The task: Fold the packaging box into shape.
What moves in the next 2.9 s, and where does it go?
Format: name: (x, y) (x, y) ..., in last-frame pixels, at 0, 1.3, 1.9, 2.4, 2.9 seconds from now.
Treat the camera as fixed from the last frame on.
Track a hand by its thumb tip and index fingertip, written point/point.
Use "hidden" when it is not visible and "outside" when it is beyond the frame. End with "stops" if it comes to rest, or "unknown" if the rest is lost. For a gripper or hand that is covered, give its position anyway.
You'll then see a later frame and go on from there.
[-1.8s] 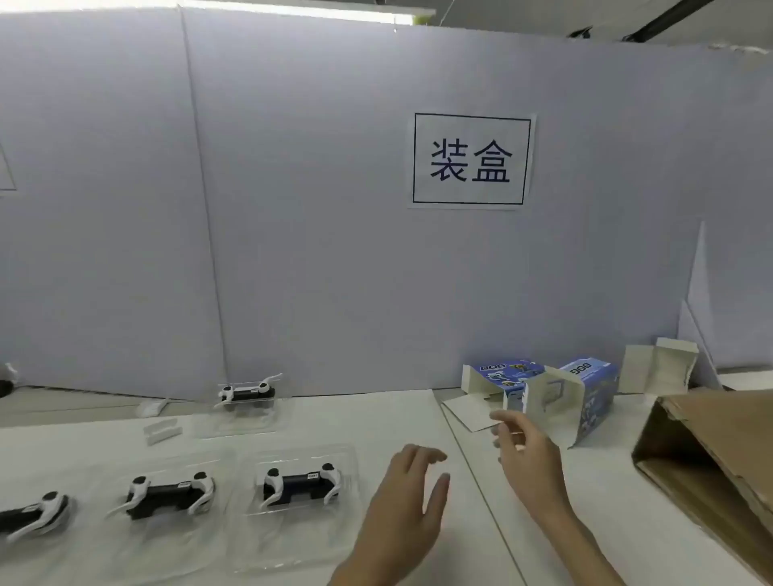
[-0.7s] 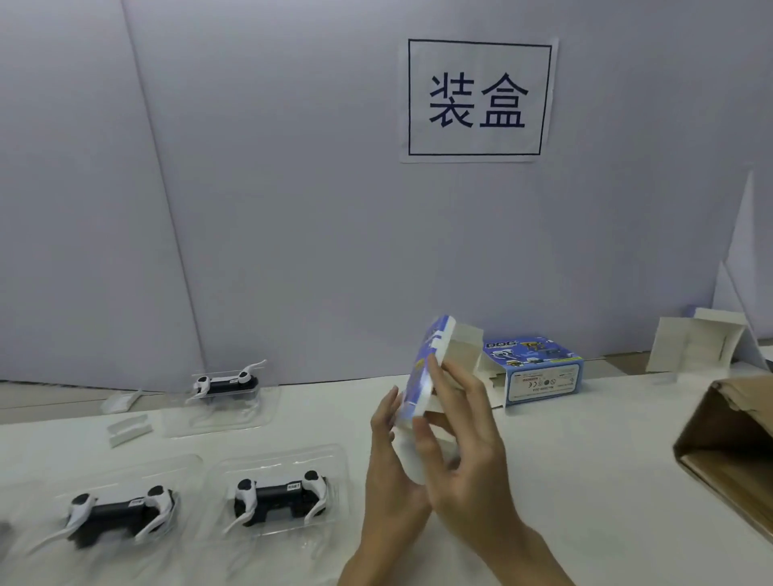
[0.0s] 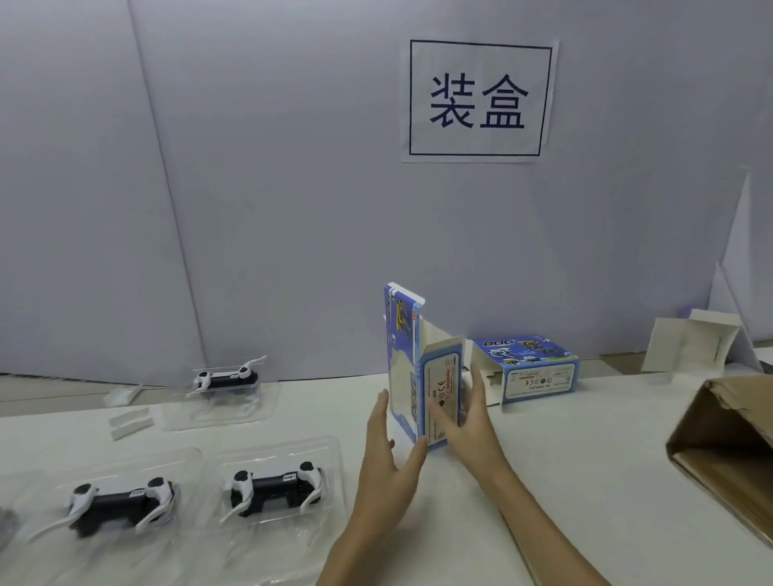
blue DOG packaging box: (425, 377) (441, 462) (443, 464) (438, 459) (420, 433)
left hand: (426, 437)/(390, 389) (426, 420)/(397, 374) (427, 414)/(397, 374) (426, 416)/(388, 370) (432, 457)/(429, 400)
right hand: (432, 401)/(461, 363) (462, 386)/(454, 375) (508, 375)/(469, 376) (475, 383)/(459, 372) (489, 377)/(484, 370)

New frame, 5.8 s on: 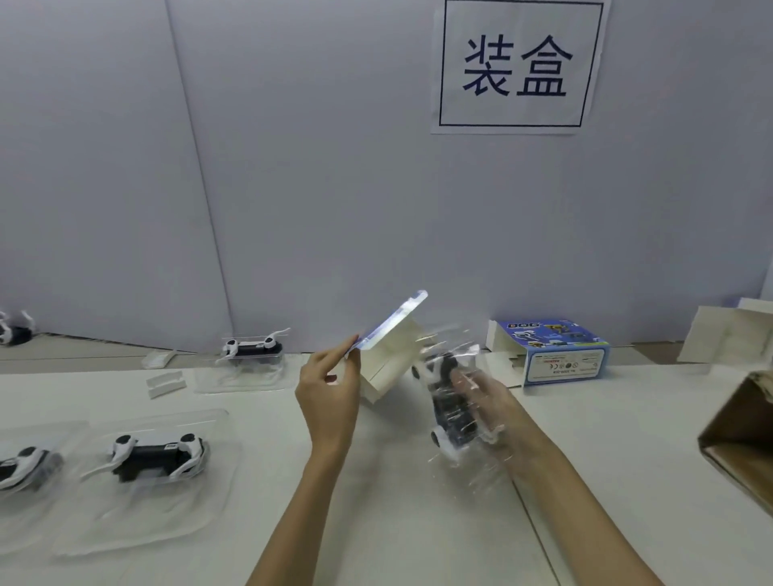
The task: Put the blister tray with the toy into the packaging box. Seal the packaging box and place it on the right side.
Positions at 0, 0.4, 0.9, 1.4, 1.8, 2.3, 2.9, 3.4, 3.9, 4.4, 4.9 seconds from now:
blue DOG packaging box: (386, 353) (390, 360) (390, 362) (392, 359) (393, 372) (387, 378) (403, 389) (395, 370) (446, 370) (425, 355) (420, 411)
clear blister tray with toy dog: (459, 408) (459, 405) (450, 400) (450, 415) (453, 424) (459, 436) (407, 381) (381, 361) (451, 383) (426, 352) (393, 411)
left hand: (352, 349)/(354, 331) (367, 374)/(376, 348) (369, 379)/(378, 351) (375, 385)/(384, 354) (378, 395)/(392, 367) (398, 406)/(412, 392) (440, 435)/(425, 396) (388, 404)/(390, 369) (463, 427)/(424, 354) (384, 369)/(399, 340) (418, 382)/(377, 336)
right hand: (449, 373)/(437, 373) (445, 379)/(461, 341) (447, 380)/(465, 338) (445, 387)/(463, 378) (443, 393)/(462, 384) (484, 398)/(461, 376) (497, 393)/(493, 372) (461, 404)/(452, 374) (484, 353)/(496, 348) (410, 381)/(454, 323) (464, 355)/(466, 337)

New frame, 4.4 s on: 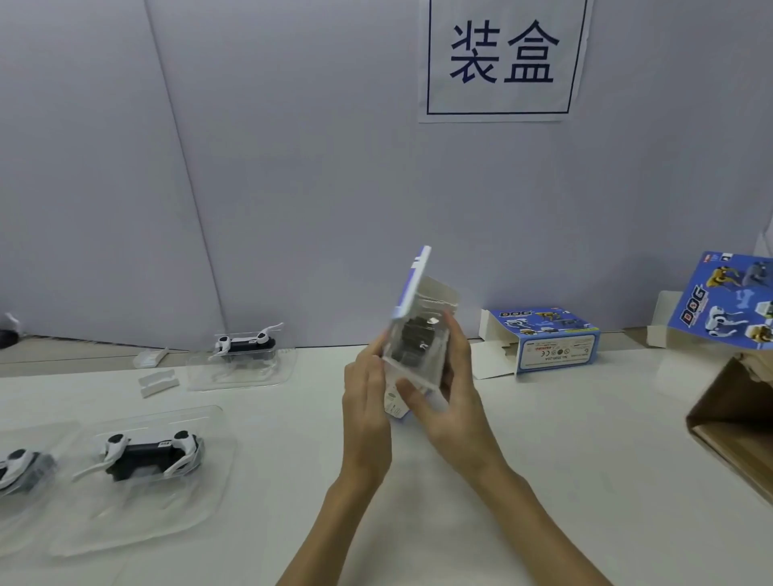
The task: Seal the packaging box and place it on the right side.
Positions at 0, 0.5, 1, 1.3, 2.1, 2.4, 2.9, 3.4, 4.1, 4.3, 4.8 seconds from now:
blue DOG packaging box: (417, 344) (413, 400) (404, 391) (406, 395) (407, 407) (408, 408) (379, 390) (391, 390) (382, 394) stops
clear blister tray with toy dog: (418, 342) (387, 401) (405, 422) (406, 419) (406, 424) (406, 422) hidden hidden hidden hidden hidden
left hand: (376, 360)/(391, 331) (410, 371)/(369, 327) (418, 375)/(366, 334) (385, 356)/(385, 345) (371, 346)/(382, 329) (382, 349)/(375, 327) (438, 399)/(382, 353) (457, 426)/(404, 332) (457, 415)/(401, 338) (458, 416)/(402, 338) (459, 417)/(409, 346)
right hand: (403, 370)/(445, 311) (456, 343)/(457, 325) (437, 357)/(439, 332) (454, 350)/(439, 338) (449, 351)/(469, 314) (453, 347)/(430, 334) (457, 338)/(441, 326) (447, 375)/(441, 339) (438, 358)/(435, 324) stops

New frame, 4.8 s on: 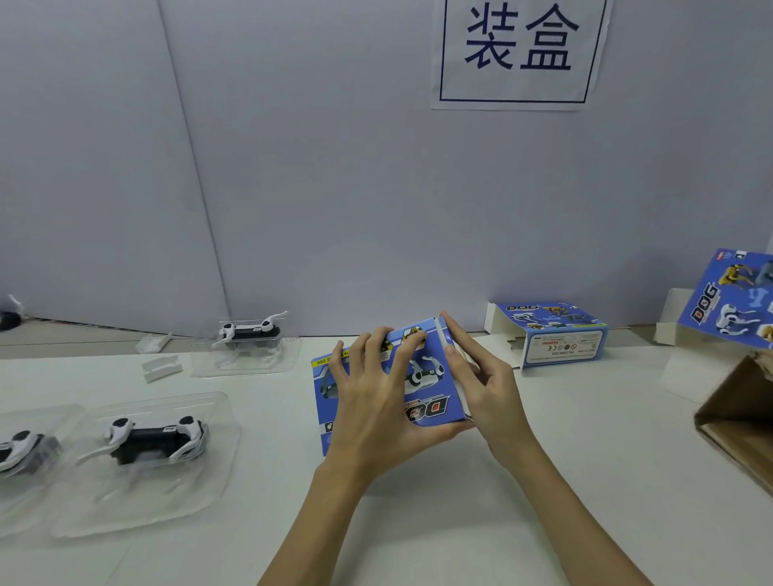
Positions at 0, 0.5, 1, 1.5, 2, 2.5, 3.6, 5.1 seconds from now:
blue DOG packaging box: (391, 384) (399, 386) (393, 390) (380, 381) (376, 383) (373, 373) (364, 373) (404, 382)
left hand: (469, 409)/(419, 336) (474, 422)/(427, 341) (475, 427)/(453, 346) (459, 399)/(429, 337) (453, 399)/(423, 336) (445, 381)/(414, 323) (440, 381)/(416, 339) (405, 399)/(378, 354)
right hand: (450, 346)/(446, 314) (469, 333)/(447, 315) (458, 349)/(455, 345) (439, 349)/(432, 314) (434, 356)/(422, 317) (439, 351)/(424, 319) (432, 353)/(422, 313) (425, 381)/(440, 321)

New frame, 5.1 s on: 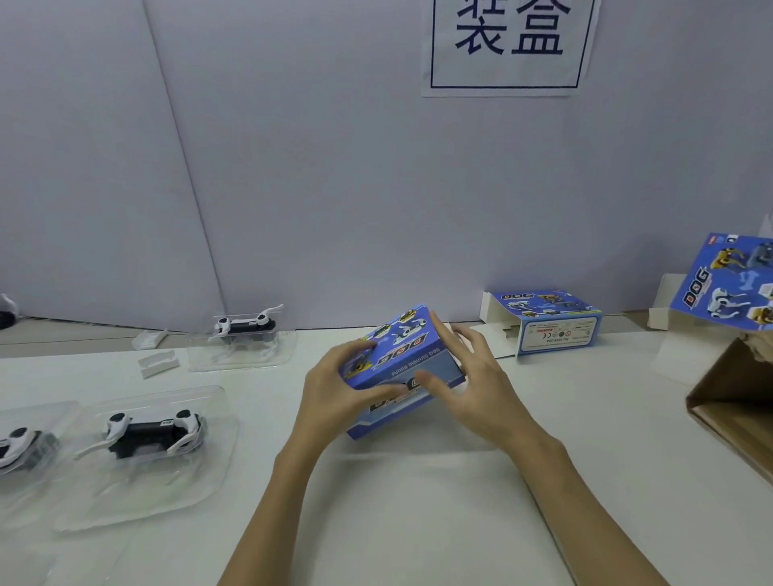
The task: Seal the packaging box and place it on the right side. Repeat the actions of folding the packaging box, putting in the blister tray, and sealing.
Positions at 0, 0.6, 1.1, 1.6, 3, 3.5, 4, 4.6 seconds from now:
blue DOG packaging box: (399, 371) (417, 358) (398, 363) (652, 229) hidden hidden hidden hidden
blue DOG packaging box: (545, 320) (545, 320) (545, 320) (545, 320) (458, 370) (428, 356) (431, 373) (429, 379)
clear blister tray with toy dog: hidden (417, 369) (400, 359) (648, 226) hidden hidden hidden hidden
left hand: (401, 387)/(373, 345) (388, 362)/(362, 329) (371, 351)/(367, 345) (342, 347)/(370, 362) (414, 362)/(375, 306) (388, 338)/(366, 301) (405, 346)/(402, 327) (405, 321)/(381, 287)
right hand: (419, 369)/(434, 310) (471, 324)/(469, 333) (456, 334)/(456, 334) (663, 284)/(669, 298) (527, 310)/(511, 323) (455, 325)/(460, 303) (474, 313)/(456, 315) (474, 314)/(464, 304)

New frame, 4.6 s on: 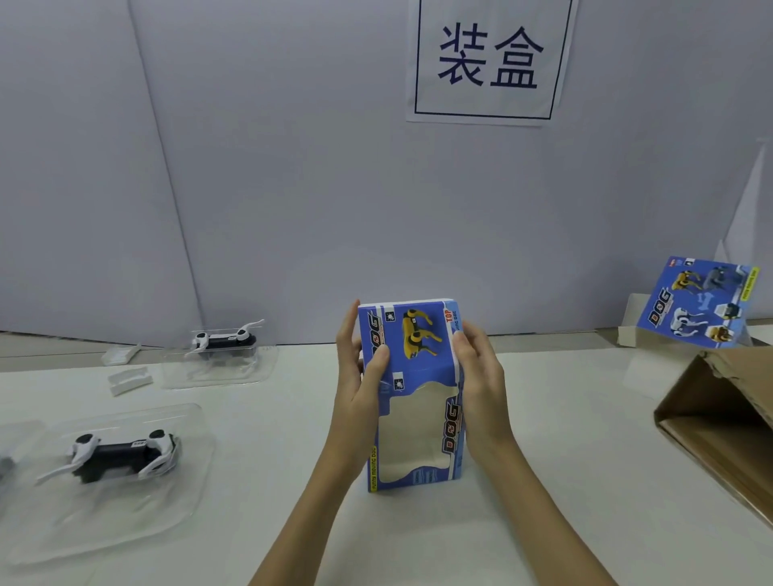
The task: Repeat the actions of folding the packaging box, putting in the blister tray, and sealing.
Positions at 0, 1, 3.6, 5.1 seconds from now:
blue DOG packaging box: (412, 396) (416, 415) (316, 379) (353, 357)
clear blister tray with toy dog: (120, 470) (120, 470) (361, 315) (410, 384)
left hand: (389, 338)/(366, 304) (382, 347)/(399, 342) (390, 430)/(367, 390) (321, 349)/(332, 329)
right hand: (456, 332)/(446, 321) (464, 347)/(433, 332) (385, 315)/(386, 307) (414, 378)/(430, 330)

